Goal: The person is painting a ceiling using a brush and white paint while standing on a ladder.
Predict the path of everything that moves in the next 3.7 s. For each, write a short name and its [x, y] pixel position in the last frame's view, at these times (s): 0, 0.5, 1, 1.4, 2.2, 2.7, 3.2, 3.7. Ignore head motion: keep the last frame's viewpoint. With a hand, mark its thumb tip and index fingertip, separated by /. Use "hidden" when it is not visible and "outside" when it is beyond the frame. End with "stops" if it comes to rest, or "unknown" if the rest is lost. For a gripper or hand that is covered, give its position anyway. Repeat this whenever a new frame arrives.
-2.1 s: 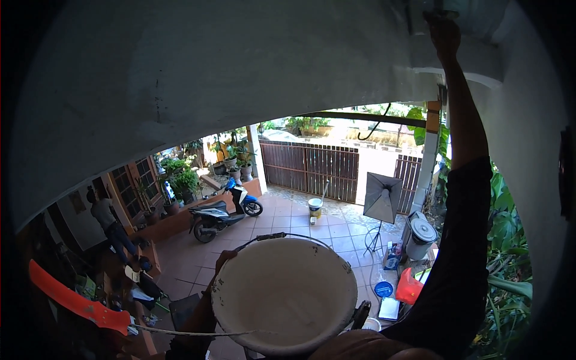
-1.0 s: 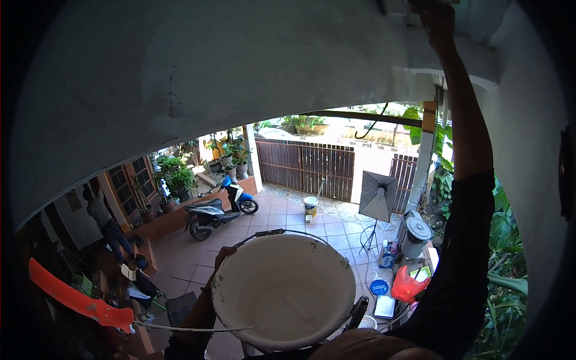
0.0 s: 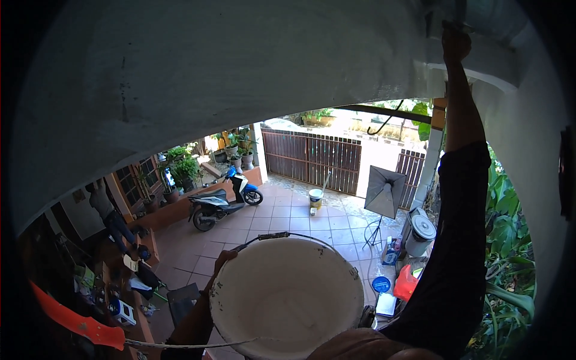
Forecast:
wide paint brush: [445, 25] [452, 29] outside [447, 27] [443, 27] [441, 27] [443, 28] [451, 56]
right hand: [440, 23]/[453, 28] [446, 29]/[453, 29] outside [439, 24]/[447, 22] [463, 15]/[464, 19] [435, 25]/[445, 30] [472, 44]/[461, 32] [450, 56]/[452, 55]

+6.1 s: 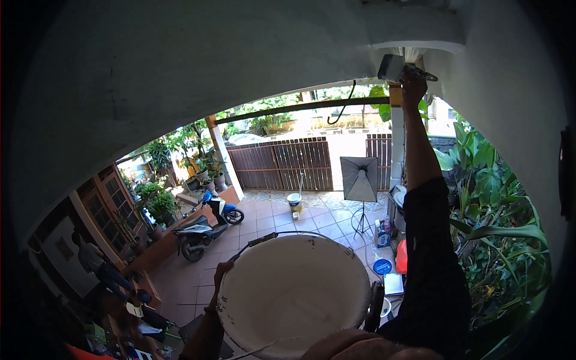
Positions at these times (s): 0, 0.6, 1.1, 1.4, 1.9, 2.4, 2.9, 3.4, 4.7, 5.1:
wide paint brush: [402, 69] [392, 39] [403, 72] [387, 60] outside [379, 41] outside hidden outside outside
left hand: [229, 263]/[234, 268] [213, 278]/[220, 279] [220, 257]/[225, 258] [219, 255]/[226, 256] [231, 260]/[241, 261] [234, 256]/[252, 257] [237, 253]/[253, 255] [242, 250]/[254, 252] [236, 260]/[250, 262] [234, 260]/[245, 265]
right hand: [401, 70]/[404, 70] [420, 52]/[422, 44] [403, 73]/[404, 73] [381, 59]/[389, 60] outside [390, 43]/[389, 37] outside unknown

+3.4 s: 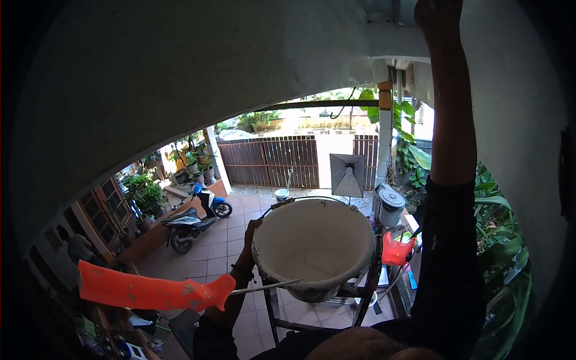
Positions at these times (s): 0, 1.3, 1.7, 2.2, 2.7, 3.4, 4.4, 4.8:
wide paint brush: hidden [379, 13] [389, 6] [368, 4] [397, 31] [367, 59] [472, 115] [445, 209]
left hand: [261, 219]/[270, 222] [256, 226]/[267, 230] [255, 226]/[263, 232] [258, 225]/[270, 228] [260, 221]/[272, 226] stops
right hand: outside [377, 13]/[381, 12] [398, 9]/[396, 7] outside/[375, 0] [401, 20]/[409, 32] [413, 39]/[407, 30] [474, 112]/[469, 94] [460, 226]/[461, 215]

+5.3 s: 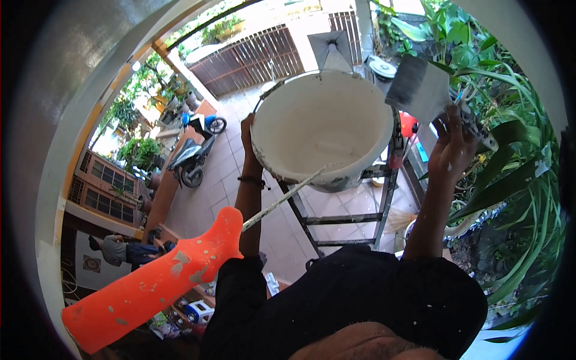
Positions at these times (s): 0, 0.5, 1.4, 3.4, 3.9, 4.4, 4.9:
wide paint brush: [437, 101] [329, 102] [325, 122] [342, 101] stops
left hand: [253, 117]/[262, 120] [256, 112]/[274, 111] [255, 116]/[272, 117] unknown
right hand: [454, 111]/[459, 106] [327, 102]/[334, 91] [327, 125]/[322, 118] [348, 107]/[350, 97] stops

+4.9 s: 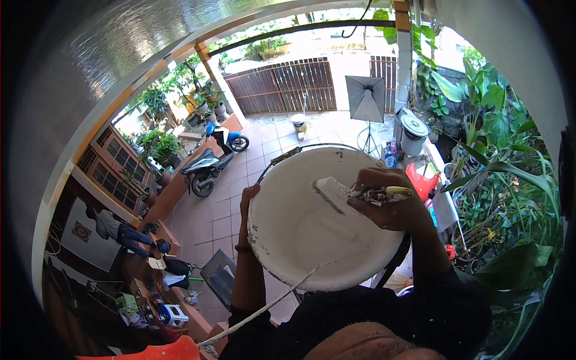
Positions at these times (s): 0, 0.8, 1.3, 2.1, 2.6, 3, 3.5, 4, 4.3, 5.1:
wide paint brush: [351, 194] [355, 214] [354, 211] [349, 210] [350, 197] [353, 201] [347, 201] [347, 204] [347, 206] [355, 186]
right hand: [355, 204]/[363, 192] [362, 217]/[359, 212] [364, 216]/[359, 211] [354, 217]/[358, 206] [352, 204]/[356, 194] [355, 211]/[359, 199] [355, 211]/[350, 202] [354, 214]/[348, 207] [354, 215]/[348, 206] [361, 198]/[363, 187]

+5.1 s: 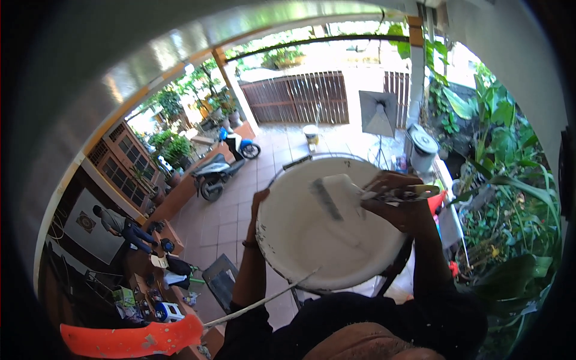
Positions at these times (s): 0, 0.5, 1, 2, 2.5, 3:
wide paint brush: [362, 194] [460, 48] hidden hidden hidden hidden
left hand: [271, 196]/[283, 200] [266, 194]/[279, 191] [274, 191]/[284, 184] [274, 180]/[291, 182] stops
right hand: [366, 206]/[369, 196] [492, 70]/[490, 48] unknown

